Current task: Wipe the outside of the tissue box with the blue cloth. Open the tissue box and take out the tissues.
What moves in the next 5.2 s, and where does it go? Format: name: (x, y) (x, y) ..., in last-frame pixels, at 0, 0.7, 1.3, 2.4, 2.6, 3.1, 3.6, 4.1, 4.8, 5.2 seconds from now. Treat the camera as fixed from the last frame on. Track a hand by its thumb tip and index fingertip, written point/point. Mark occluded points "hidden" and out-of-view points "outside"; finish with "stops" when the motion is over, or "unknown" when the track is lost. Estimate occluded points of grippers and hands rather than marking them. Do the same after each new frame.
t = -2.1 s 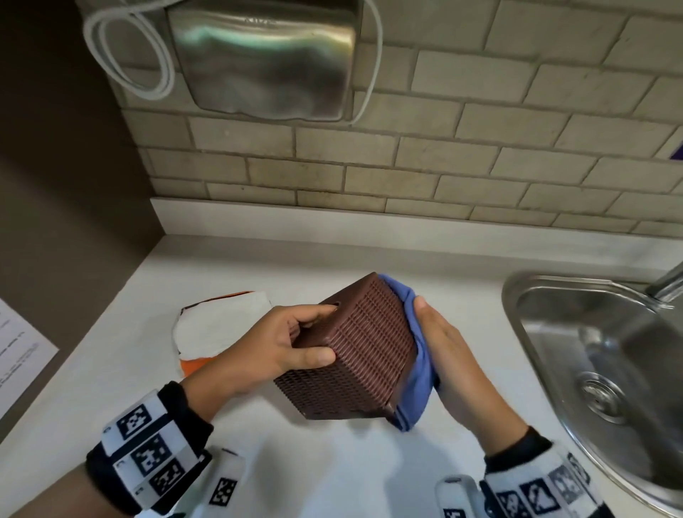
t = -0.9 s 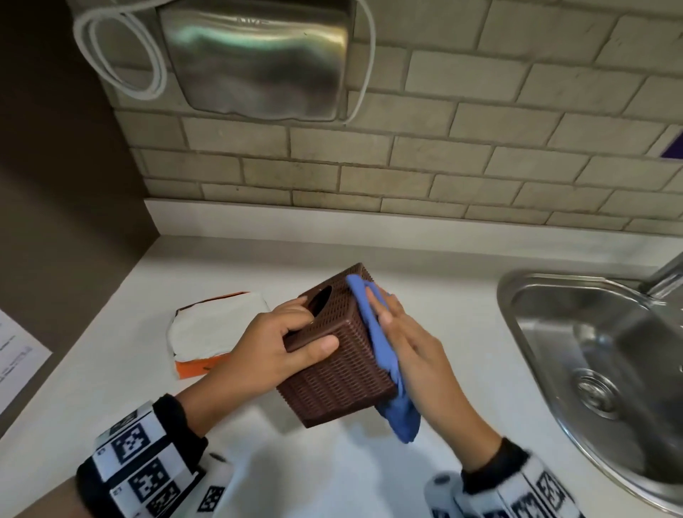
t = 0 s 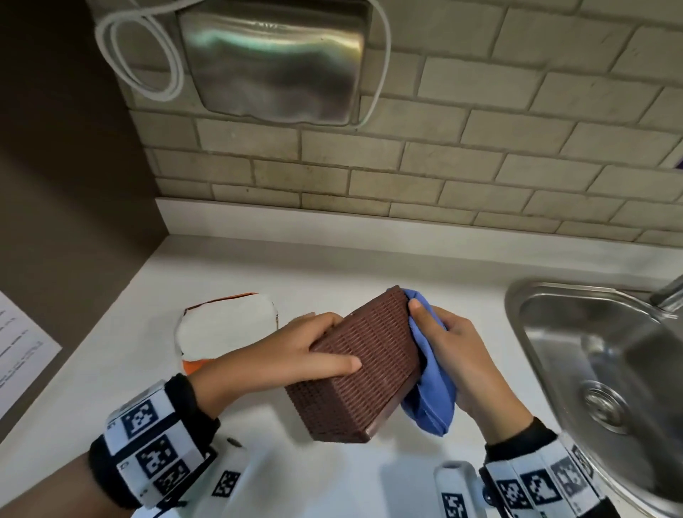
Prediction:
brown woven tissue box: (357, 365) (361, 349) (355, 338) (332, 335) (320, 332) (324, 334) (339, 355) (363, 340) (351, 343) (347, 341)
flat brown tissue box lid: hidden hidden (376, 351) (354, 323) (343, 314) (348, 321) (360, 348) (368, 325) (355, 322) (351, 321)
blue cloth: (429, 374) (423, 370) (421, 346) (384, 360) (428, 361) (435, 359) (439, 337) stops
left hand: (356, 358)/(359, 342) (359, 386)/(365, 317) (323, 316)/(346, 313) (302, 313)/(331, 310) (291, 310)/(315, 306) (299, 308)/(321, 311) (320, 324)/(348, 333) (302, 319)/(322, 324) (319, 331)/(327, 310) (346, 364)/(308, 305)
right hand: (413, 297)/(395, 315) (435, 303)/(402, 311) (434, 279)/(415, 259) (379, 326)/(371, 292) (434, 319)/(430, 303) (426, 340)/(427, 325) (397, 306)/(376, 317) (398, 322)/(388, 319) (381, 322)/(381, 318) (351, 346)/(371, 297)

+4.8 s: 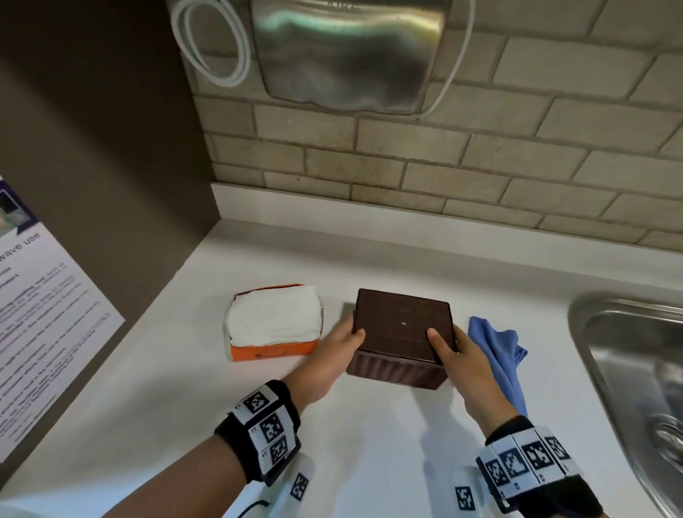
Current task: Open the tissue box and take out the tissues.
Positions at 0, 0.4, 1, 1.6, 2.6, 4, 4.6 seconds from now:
brown woven tissue box: (399, 347) (395, 344) (403, 340) (401, 341) (396, 349) (407, 334) (407, 334)
flat brown tissue box lid: (403, 325) (400, 324) (404, 325) (403, 327) (407, 328) (405, 302) (397, 378)
left hand: (365, 331)/(376, 309) (393, 368)/(354, 301) (373, 361)/(368, 314) (361, 360)/(362, 317) (356, 354)/(352, 326) (361, 323)/(343, 283) (333, 332)/(338, 339)
right hand: (431, 327)/(430, 322) (398, 350)/(422, 300) (411, 387)/(412, 347) (402, 365)/(407, 330) (479, 372)/(454, 350) (458, 324)/(446, 304) (446, 372)/(447, 324)

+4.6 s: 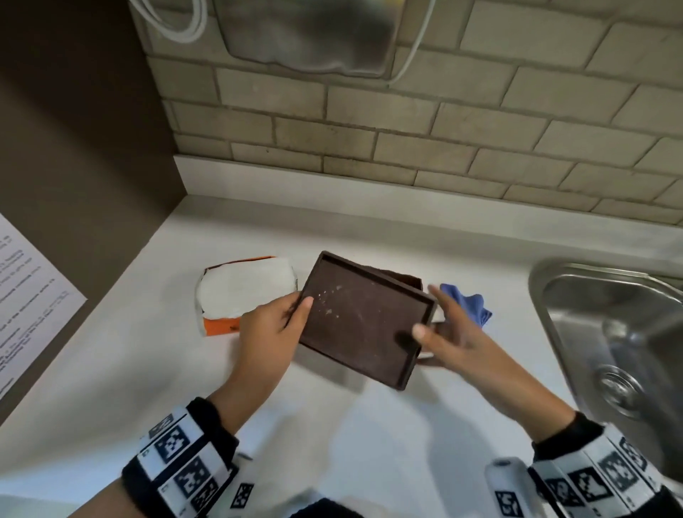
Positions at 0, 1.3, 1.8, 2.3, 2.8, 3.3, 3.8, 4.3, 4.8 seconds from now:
flat brown tissue box lid: (363, 318) (374, 405) (364, 410) stops
thick stack of white tissues: (245, 287) (245, 287) (245, 287) (253, 286) (253, 293) (252, 293) (242, 292) (244, 269) (238, 234)
left hand: (307, 297)/(312, 305) (315, 391)/(300, 414) (221, 320)/(231, 324) (243, 281)/(237, 262) (248, 300)/(222, 291) (240, 306)/(228, 273) (234, 308)/(237, 265) (208, 262)/(206, 241) (143, 205)/(196, 219)
right hand: (414, 327)/(417, 285) (406, 425)/(426, 408) (367, 362)/(371, 362) (273, 290)/(276, 270) (247, 295)/(292, 290) (240, 299)/(294, 295) (225, 298)/(263, 271) (244, 259)/(270, 243) (259, 215)/(257, 226)

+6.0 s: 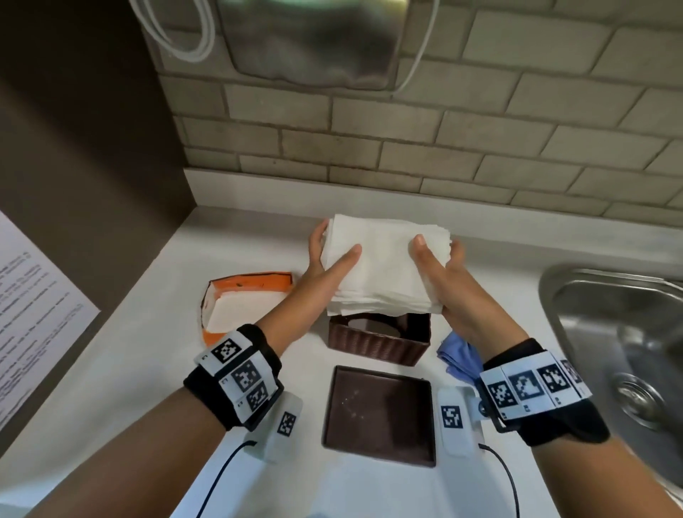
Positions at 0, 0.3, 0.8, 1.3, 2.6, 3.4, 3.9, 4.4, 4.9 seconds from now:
thick stack of white tissues: (385, 264) (399, 271) (394, 290) (386, 299) (340, 301) stops
thin stack of white tissues: (243, 311) (243, 311) (243, 311) (243, 311) (243, 311) (266, 307) (252, 305) (230, 284) (311, 276)
left hand: (359, 244)/(334, 217) (359, 262)/(350, 241) (365, 287)/(361, 265) (355, 312)/(361, 288) (277, 283)/(290, 285) (248, 313)/(229, 317) (232, 296)/(218, 294) (204, 268)/(213, 264) (278, 251)/(272, 252)
right hand: (416, 235)/(434, 229) (432, 257)/(447, 239) (408, 285)/(432, 271) (403, 297)/(414, 281) (345, 293)/(339, 267) (264, 340)/(255, 329) (277, 328)/(271, 327) (259, 324)/(277, 322) (322, 253)/(318, 251)

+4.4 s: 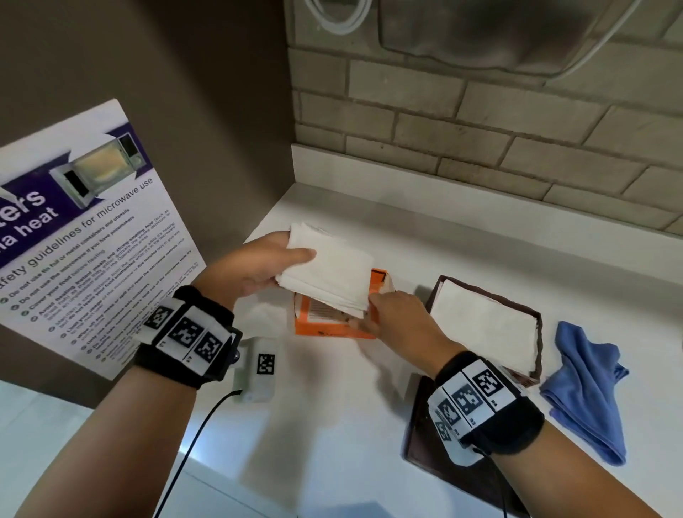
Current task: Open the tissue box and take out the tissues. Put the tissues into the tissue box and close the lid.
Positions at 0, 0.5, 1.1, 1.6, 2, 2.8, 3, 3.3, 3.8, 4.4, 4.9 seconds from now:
flat brown tissue box lid: (448, 459) (448, 459) (448, 459) (448, 459) (448, 459) (448, 459) (448, 459) (448, 459) (458, 445) (505, 300) (480, 317)
thin stack of white tissues: (328, 269) (416, 277) (492, 322) (475, 322) (478, 322) (484, 324) (487, 325) (490, 327) (490, 327) hidden hidden
left hand: (315, 251)/(323, 248) (400, 250)/(387, 248) (460, 305)/(474, 289) (452, 313)/(452, 287) (454, 321)/(468, 306) (461, 329)/(465, 301) (462, 328)/(462, 300) (459, 353)/(468, 336) (379, 449)/(422, 431) (461, 283)/(453, 278) (446, 302)/(428, 311)
right hand: (354, 316)/(370, 317) (447, 259)/(437, 254) (535, 322)/(543, 321) (509, 322)/(522, 314) (501, 326)/(516, 300) (505, 350)/(518, 327) (507, 355)/(522, 337) (523, 406)/(529, 384) outside/(527, 507) (591, 301)/(591, 275) (533, 314)/(531, 305)

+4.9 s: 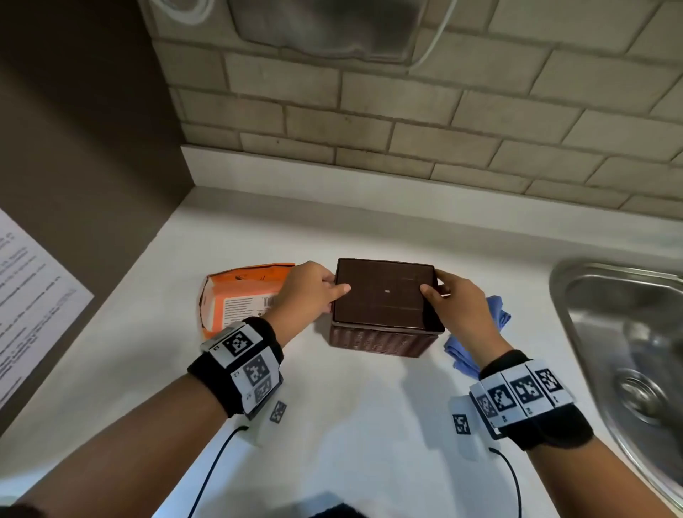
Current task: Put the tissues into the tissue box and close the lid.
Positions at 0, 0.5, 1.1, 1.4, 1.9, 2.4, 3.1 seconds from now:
brown woven tissue box: (382, 329) (381, 326) (382, 322) (385, 308) (378, 300) (378, 311) (379, 316)
flat brown tissue box lid: (386, 293) (383, 296) (384, 302) (380, 322) hidden hidden hidden
left hand: (349, 284)/(335, 296) (345, 284)/(338, 288) (349, 292)/(349, 292) (356, 278)/(339, 287) (336, 298)/(334, 263) (333, 338)/(326, 291) (337, 315)/(327, 314)
right hand: (424, 282)/(424, 274) (428, 289)/(435, 289) (420, 299)/(427, 323) (423, 295)/(417, 312) (417, 337)/(431, 328) (418, 357)/(428, 313) (426, 328)/(429, 335)

